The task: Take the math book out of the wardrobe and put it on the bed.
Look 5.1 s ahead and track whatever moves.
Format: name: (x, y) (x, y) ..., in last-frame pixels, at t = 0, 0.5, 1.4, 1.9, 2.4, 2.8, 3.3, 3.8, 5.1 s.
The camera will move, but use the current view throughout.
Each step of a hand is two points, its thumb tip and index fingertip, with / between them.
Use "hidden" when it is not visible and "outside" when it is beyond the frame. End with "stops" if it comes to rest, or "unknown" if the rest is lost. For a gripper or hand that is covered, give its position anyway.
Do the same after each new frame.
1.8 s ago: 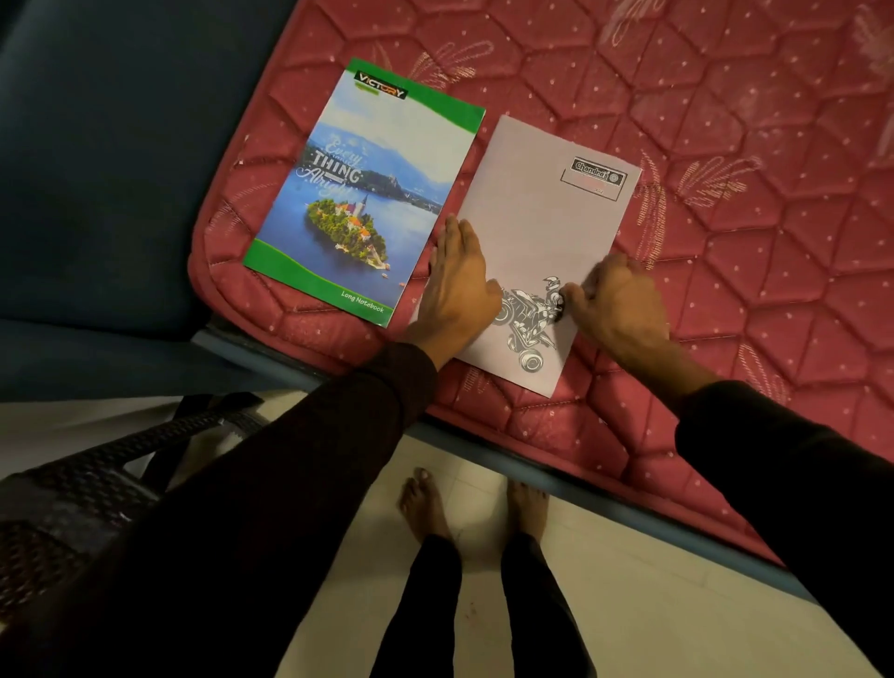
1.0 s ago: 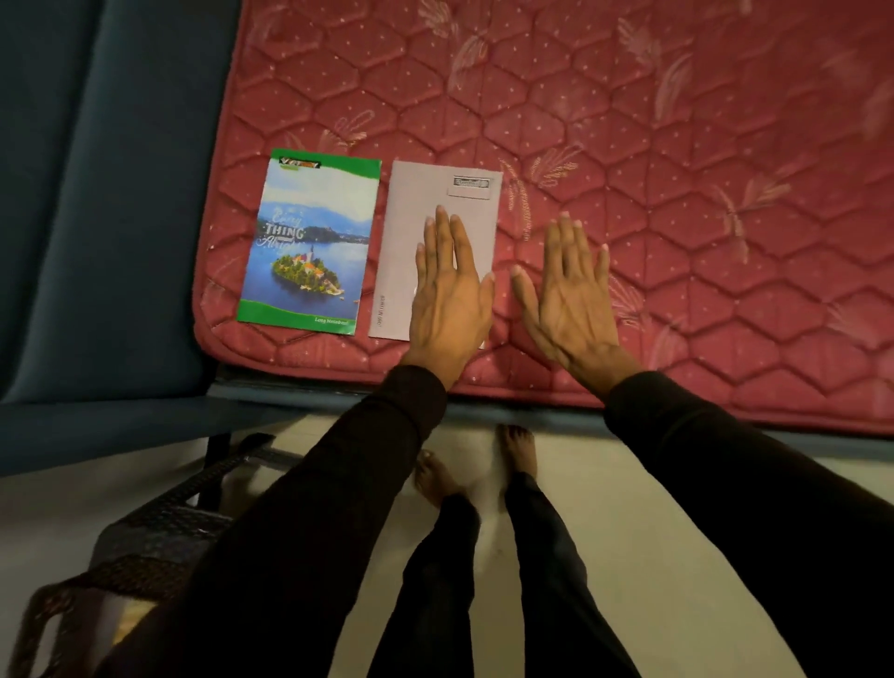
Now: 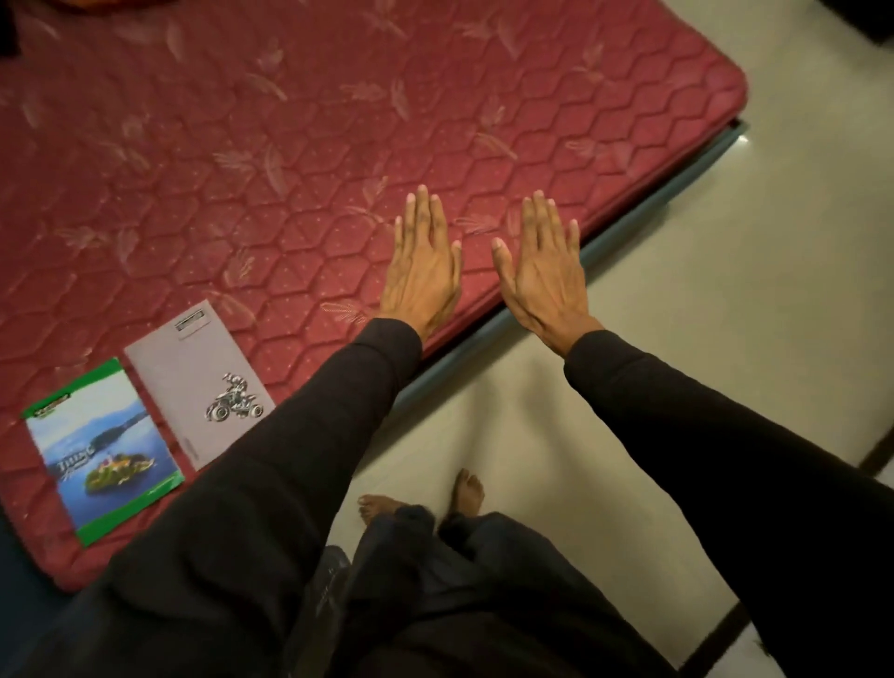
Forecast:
left hand: (451, 242)/(427, 198) (622, 190)/(617, 141) outside outside outside unknown
right hand: (499, 242)/(531, 203) (664, 217)/(708, 195) outside outside outside unknown

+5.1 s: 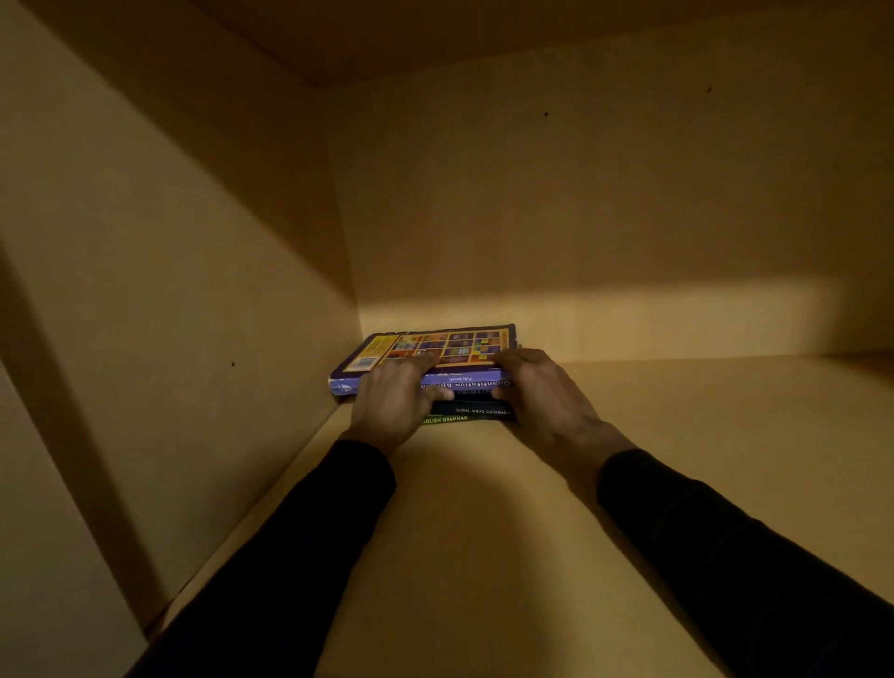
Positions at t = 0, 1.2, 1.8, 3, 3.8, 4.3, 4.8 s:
purple and yellow Quantitative Aptitude math book: (426, 356) (458, 293) (664, 423) hidden hidden hidden hidden
left hand: (458, 379)/(438, 342) (433, 284)/(412, 279) (580, 348)/(580, 353) outside unknown
right hand: (494, 394)/(492, 353) (529, 331)/(604, 267) (725, 414)/(694, 406) unknown

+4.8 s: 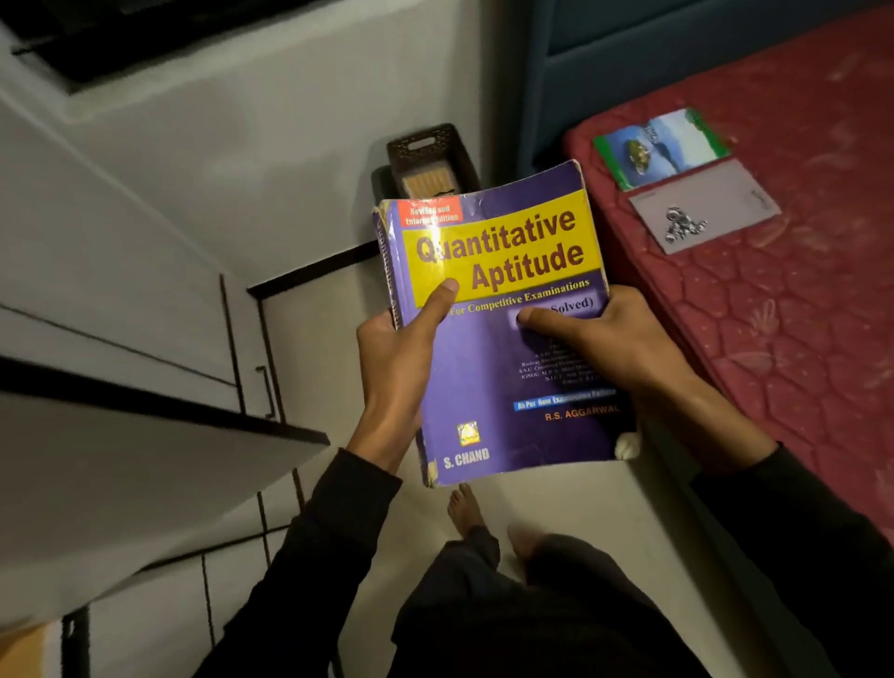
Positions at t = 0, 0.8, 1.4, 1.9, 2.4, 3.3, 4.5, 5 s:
purple and yellow Quantitative Aptitude math book: (508, 324) (692, 246) (751, 254) (756, 267) (765, 267) stops
left hand: (453, 288)/(449, 297) (661, 216)/(648, 226) (732, 233)/(723, 237) (750, 251)/(737, 255) (762, 248)/(753, 248) (751, 254)/(748, 229) (800, 308)/(836, 288) outside
right hand: (523, 314)/(529, 309) (708, 246)/(711, 250) (766, 262)/(768, 262) (769, 279)/(763, 282) (786, 278)/(773, 283) (774, 292)/(770, 299) (823, 323)/(857, 346) outside

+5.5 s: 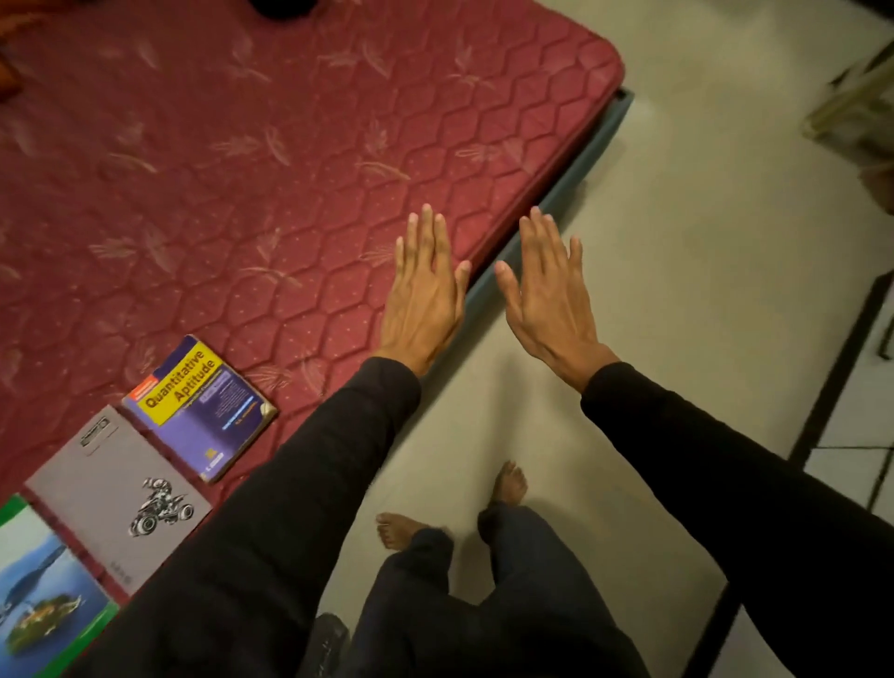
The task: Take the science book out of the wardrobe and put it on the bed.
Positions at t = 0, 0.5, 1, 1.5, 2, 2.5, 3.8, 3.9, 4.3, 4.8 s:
left hand: (460, 263)/(433, 218) (679, 222)/(663, 170) outside outside outside unknown
right hand: (504, 263)/(529, 219) (721, 240)/(756, 204) outside outside outside unknown

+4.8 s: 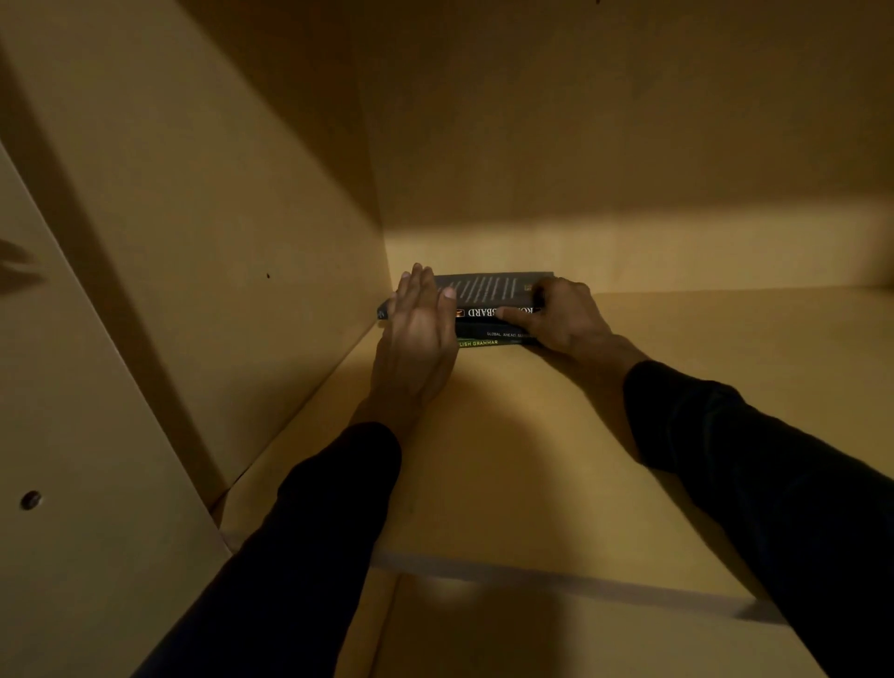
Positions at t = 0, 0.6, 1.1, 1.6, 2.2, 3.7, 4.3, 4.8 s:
dark L. Ron Hubbard science book: (472, 296) (469, 291) (461, 277) (460, 283) (443, 252) (841, 478) outside outside
left hand: (442, 291)/(425, 268) (440, 294)/(424, 273) (440, 295)/(422, 273) (441, 294)/(424, 272) (437, 283)/(407, 243) (763, 457)/(701, 408) (860, 647)/(795, 570) outside
right hand: (499, 312)/(524, 294) (503, 300)/(532, 285) (504, 272)/(541, 265) (528, 285)/(522, 275) (510, 205)/(493, 184) outside outside unknown

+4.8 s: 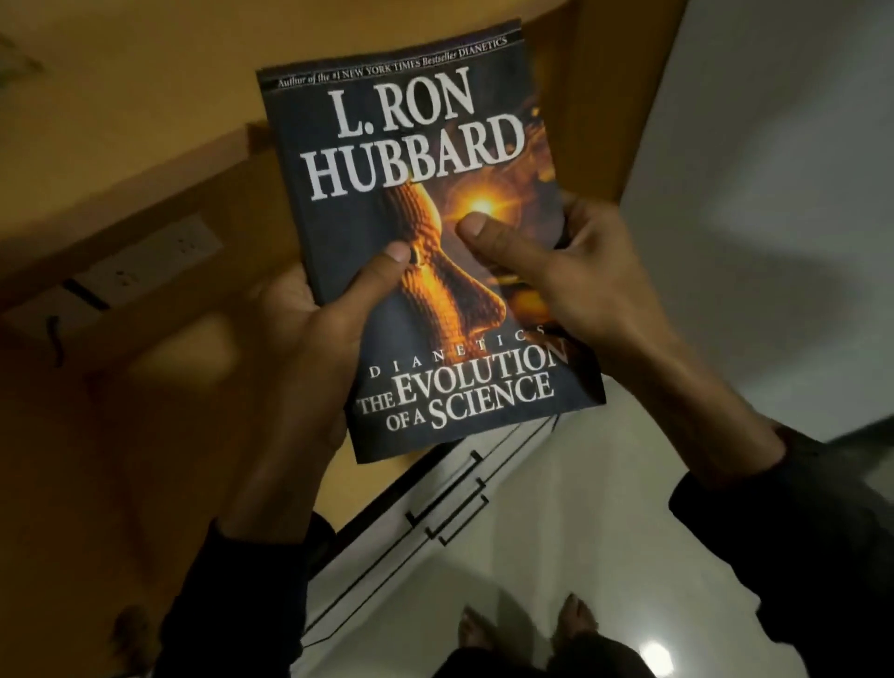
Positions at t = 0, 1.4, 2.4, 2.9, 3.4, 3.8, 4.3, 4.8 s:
dark L. Ron Hubbard science book: (433, 249) outside outside outside outside outside outside outside
left hand: (402, 253)/(387, 231) outside outside outside outside outside outside outside
right hand: (477, 225)/(476, 218) outside outside outside outside outside outside outside

